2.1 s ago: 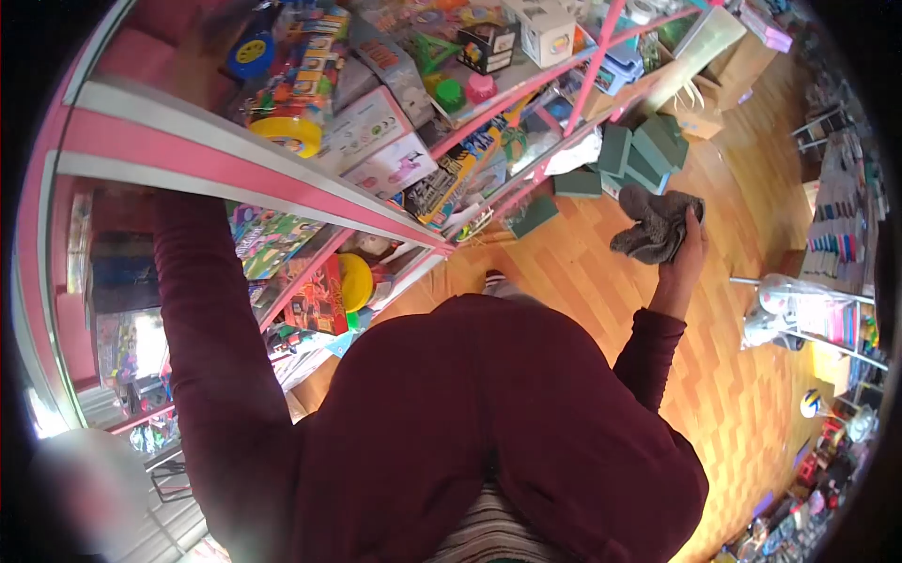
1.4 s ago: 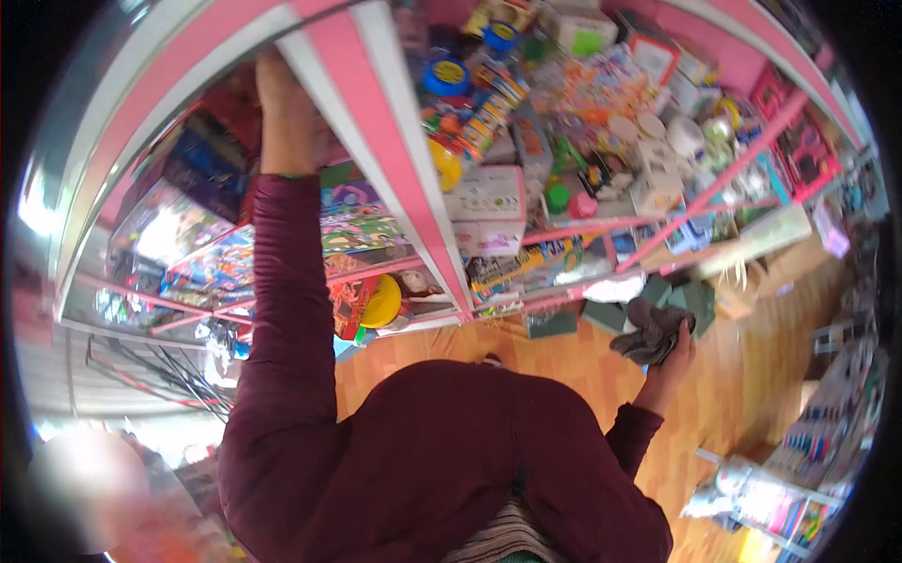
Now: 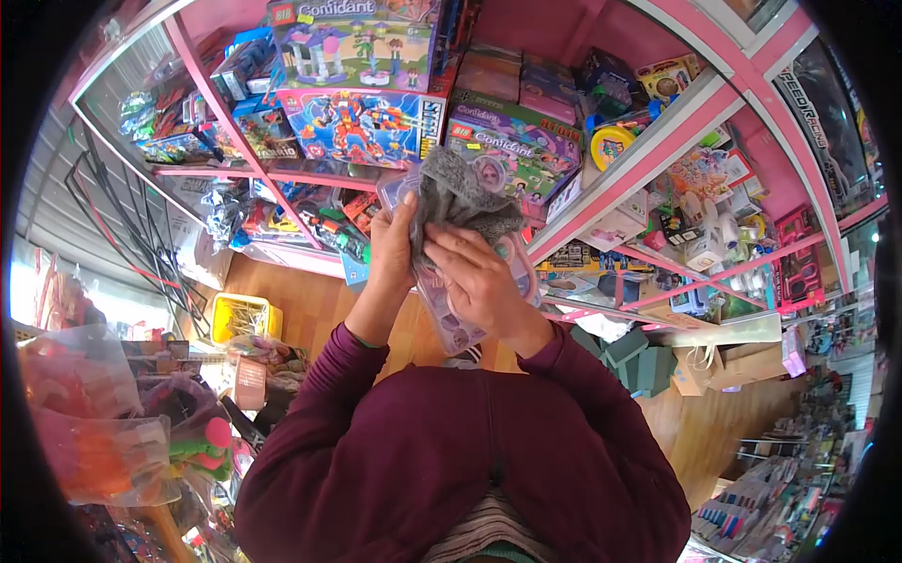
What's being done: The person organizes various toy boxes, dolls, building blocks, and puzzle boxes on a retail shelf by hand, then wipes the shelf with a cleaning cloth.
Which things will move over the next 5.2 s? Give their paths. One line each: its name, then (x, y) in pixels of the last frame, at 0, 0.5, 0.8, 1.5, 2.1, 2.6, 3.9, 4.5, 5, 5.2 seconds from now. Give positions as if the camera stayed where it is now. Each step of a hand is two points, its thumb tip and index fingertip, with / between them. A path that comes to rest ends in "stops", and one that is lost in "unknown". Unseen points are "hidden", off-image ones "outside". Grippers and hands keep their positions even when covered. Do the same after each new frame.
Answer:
gray cleaning cloth: (462, 197) (566, 274) (435, 221) (545, 338) (552, 355) (558, 369) (658, 310) (690, 183) (683, 180) (694, 178)
pink toy doctor kit in clear pack: (472, 281) (438, 271) (487, 328) (477, 327) (468, 315) (488, 235) (509, 86) (523, 158) (459, 252) (465, 253)
left hand: (408, 194)/(426, 195) (374, 213)/(393, 208) (439, 269)/(442, 259) (427, 268)/(431, 263) (405, 268)/(406, 260) (408, 159)/(422, 152) outside (492, 58)/(459, 55) (376, 192)/(371, 186) (383, 199)/(379, 193)
right hand: (445, 268)/(435, 239) (615, 239)/(611, 219) (531, 295)/(512, 270) (590, 358)/(532, 331) unknown

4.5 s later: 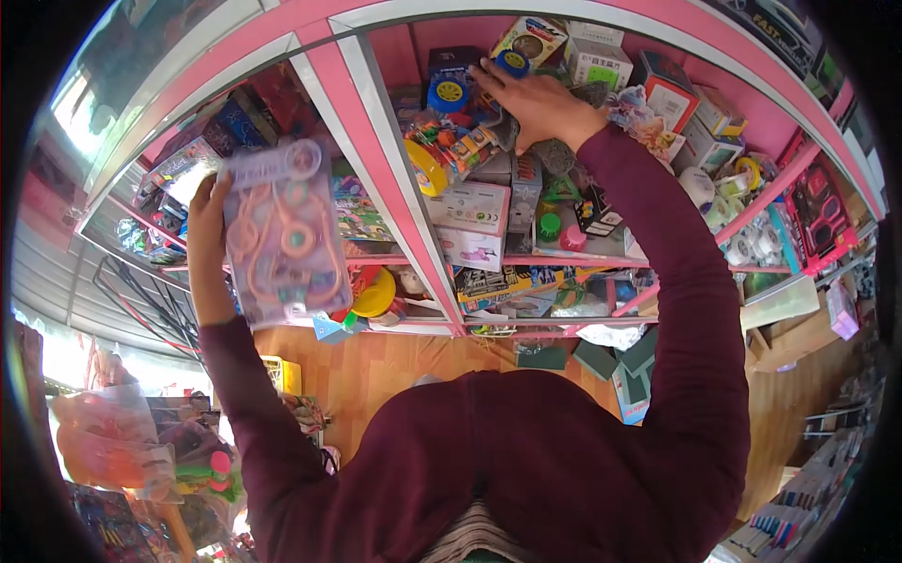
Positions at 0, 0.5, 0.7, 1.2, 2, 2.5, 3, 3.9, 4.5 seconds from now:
gray cleaning cloth: (558, 152) (546, 151) (550, 143) (642, 231) (587, 461) (575, 438) (574, 428) (549, 434) (462, 393)
pink toy doctor kit in clear pack: (283, 234) (291, 318) (296, 318) (324, 318) (451, 406) (537, 419) (539, 418) (544, 408) (544, 408)
clear wheeled tub of building blocks with yellow lid: (458, 129) (465, 129) (476, 112) (596, 165) (597, 415) (581, 405) stops
left hand: (225, 175)/(229, 172) (222, 288)/(228, 280) (229, 290)/(235, 284) (267, 279)/(278, 273) (423, 375)/(419, 372) (533, 396)/(526, 392) (536, 393)/(530, 390) (541, 426)/(538, 419) (443, 376)/(453, 380)
right hand: (526, 140)/(482, 68) (502, 129)/(471, 79) (518, 108)/(487, 59) (661, 178)/(650, 111) (594, 445)/(627, 421) (579, 422)/(592, 419) (579, 417)/(582, 413) (569, 424)/(568, 416) (491, 265)/(503, 206)

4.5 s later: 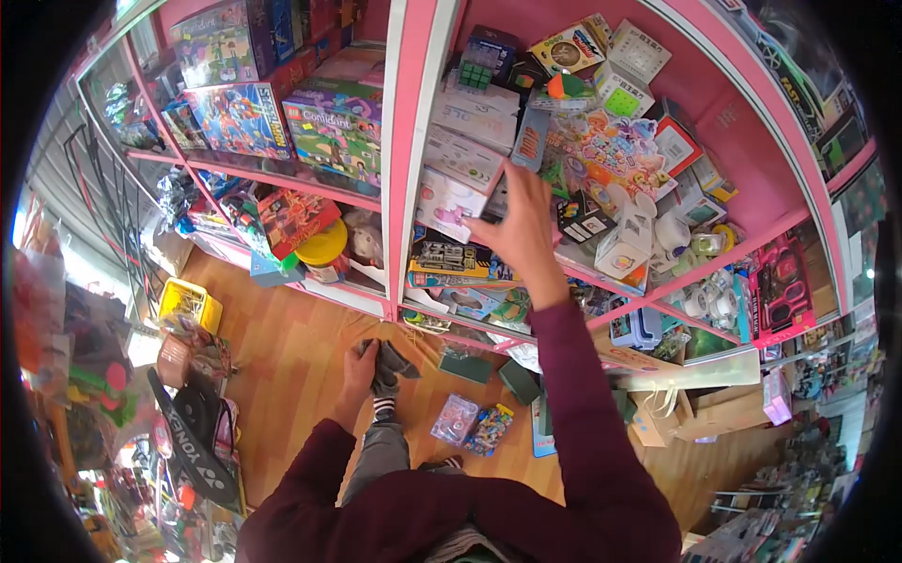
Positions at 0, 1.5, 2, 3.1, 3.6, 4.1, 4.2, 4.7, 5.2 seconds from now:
gray cleaning cloth: (389, 366) (401, 393) (402, 470) (430, 424) (386, 364) (372, 355) (369, 353) (363, 342) (390, 309)
white and pink toy box: (455, 183) (514, 435) (495, 477) (499, 465) stops
white toy boxes with a puzzle cube on top: (475, 110) (475, 110) (475, 110) (475, 110) (475, 110) (479, 144) stops
left hand: (374, 341)/(382, 349) (399, 366)/(397, 366) (405, 459)/(399, 456) (435, 411)/(429, 408) (381, 345)/(381, 344) unknown
right hand: (473, 217)/(508, 160) (516, 444)/(548, 431) (496, 476)/(515, 485) (575, 340)/(584, 333) (460, 139)/(473, 91) (445, 153)/(454, 102) (447, 151)/(455, 100) (449, 145)/(457, 93) (453, 143)/(456, 85)

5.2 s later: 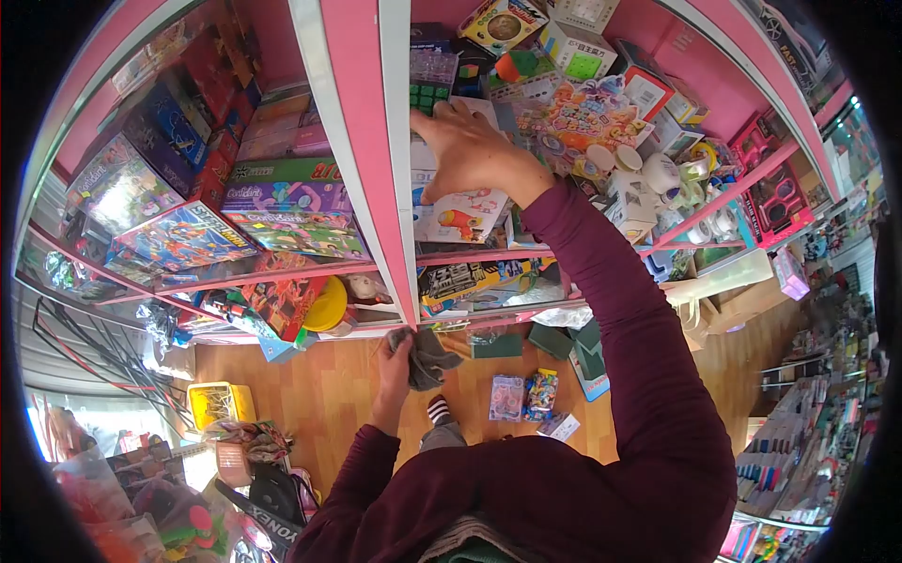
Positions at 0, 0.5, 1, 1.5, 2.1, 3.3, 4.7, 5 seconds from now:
gray cleaning cloth: (426, 358) (329, 238) (339, 221) (340, 214) (364, 317) (480, 479) (481, 475) (486, 472)
white toy boxes with a puzzle cube on top: (458, 175) (467, 161) (491, 122) (556, 153) (673, 303) (594, 383) (580, 385) (580, 392)
left hand: (409, 336)/(410, 331) (349, 238)/(303, 206) (358, 220)/(313, 192) (358, 214)/(314, 187) (375, 305)/(333, 294) (483, 479)/(475, 464) (483, 477)/(478, 464) (490, 473)/(481, 461)
right hand: (433, 192)/(408, 121) (433, 163)/(401, 89) (469, 125)/(432, 38) (584, 187)/(552, 83) (687, 370)/(708, 306) (581, 400)/(594, 383) (563, 404)/(576, 388) (562, 423)/(573, 408)

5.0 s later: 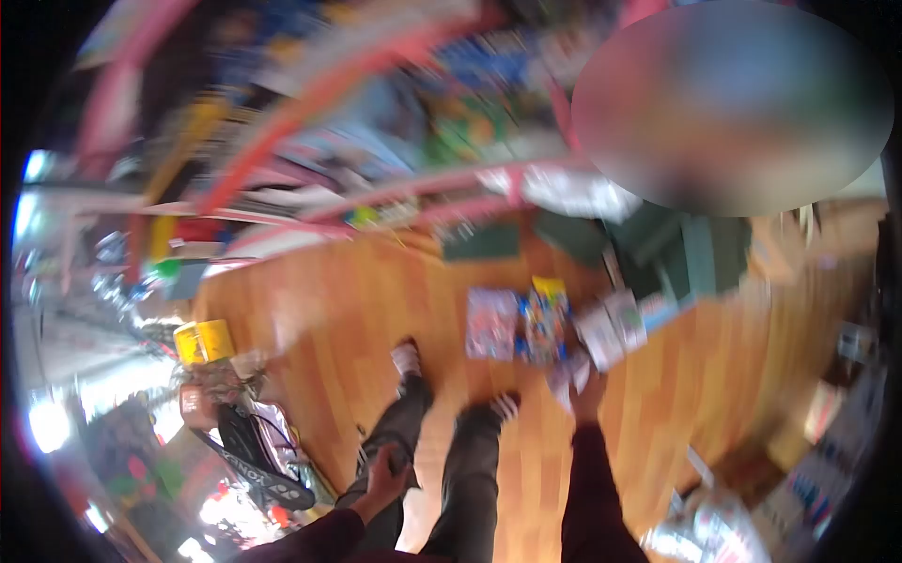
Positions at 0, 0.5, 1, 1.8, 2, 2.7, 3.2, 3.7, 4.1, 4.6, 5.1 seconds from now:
gray cleaning cloth: (399, 463) (308, 457) (155, 387) (124, 406) (115, 393) (123, 387) hidden hidden hidden hidden hidden
left hand: (408, 465)/(394, 445) (313, 449)/(300, 431) (139, 363)/(148, 354) (104, 391)/(113, 388) (97, 377)/(107, 373) (105, 372)/(116, 371) unknown
right hand: (570, 382)/(592, 360) (437, 350)/(447, 315) unknown

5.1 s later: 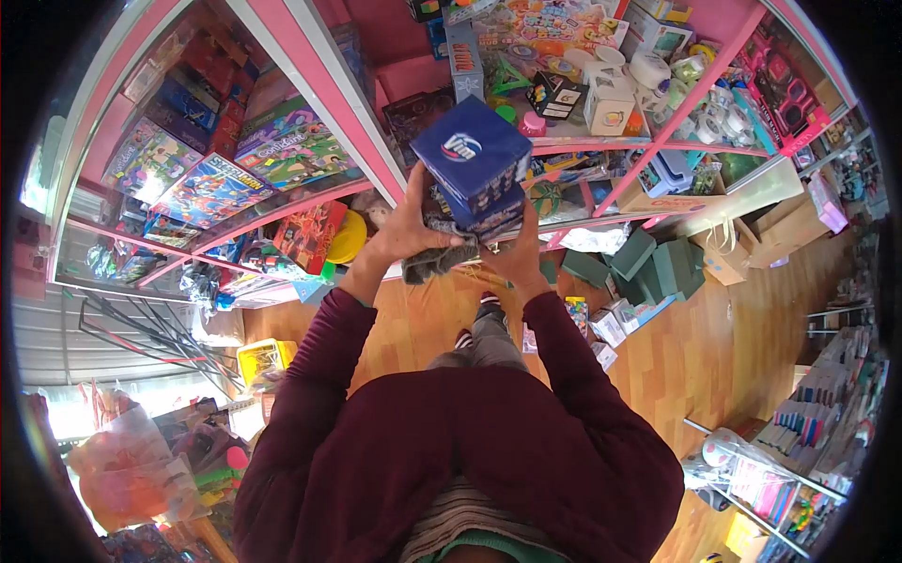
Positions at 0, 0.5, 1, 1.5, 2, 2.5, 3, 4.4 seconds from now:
gray cleaning cloth: (435, 260) (473, 321) hidden hidden hidden (524, 369) (461, 349) (433, 186)
stack of navy blue Vim boxes: (474, 163) (518, 267) (542, 336) (558, 368) (559, 370) (563, 364) (563, 364) hidden
left hand: (463, 246)/(433, 153) (494, 309)/(500, 269) (536, 356)/(542, 336) (550, 368)/(547, 357) (543, 375)/(545, 362) (526, 365)/(527, 349) (461, 330)/(459, 337) (415, 134)/(425, 127)
right hand: (479, 241)/(524, 195) (527, 317)/(565, 277) (549, 360)/(571, 330) (554, 377)/(574, 363) (560, 373)/(574, 363) (552, 409)/(563, 399) (574, 361)/(577, 355) outside/(505, 2)

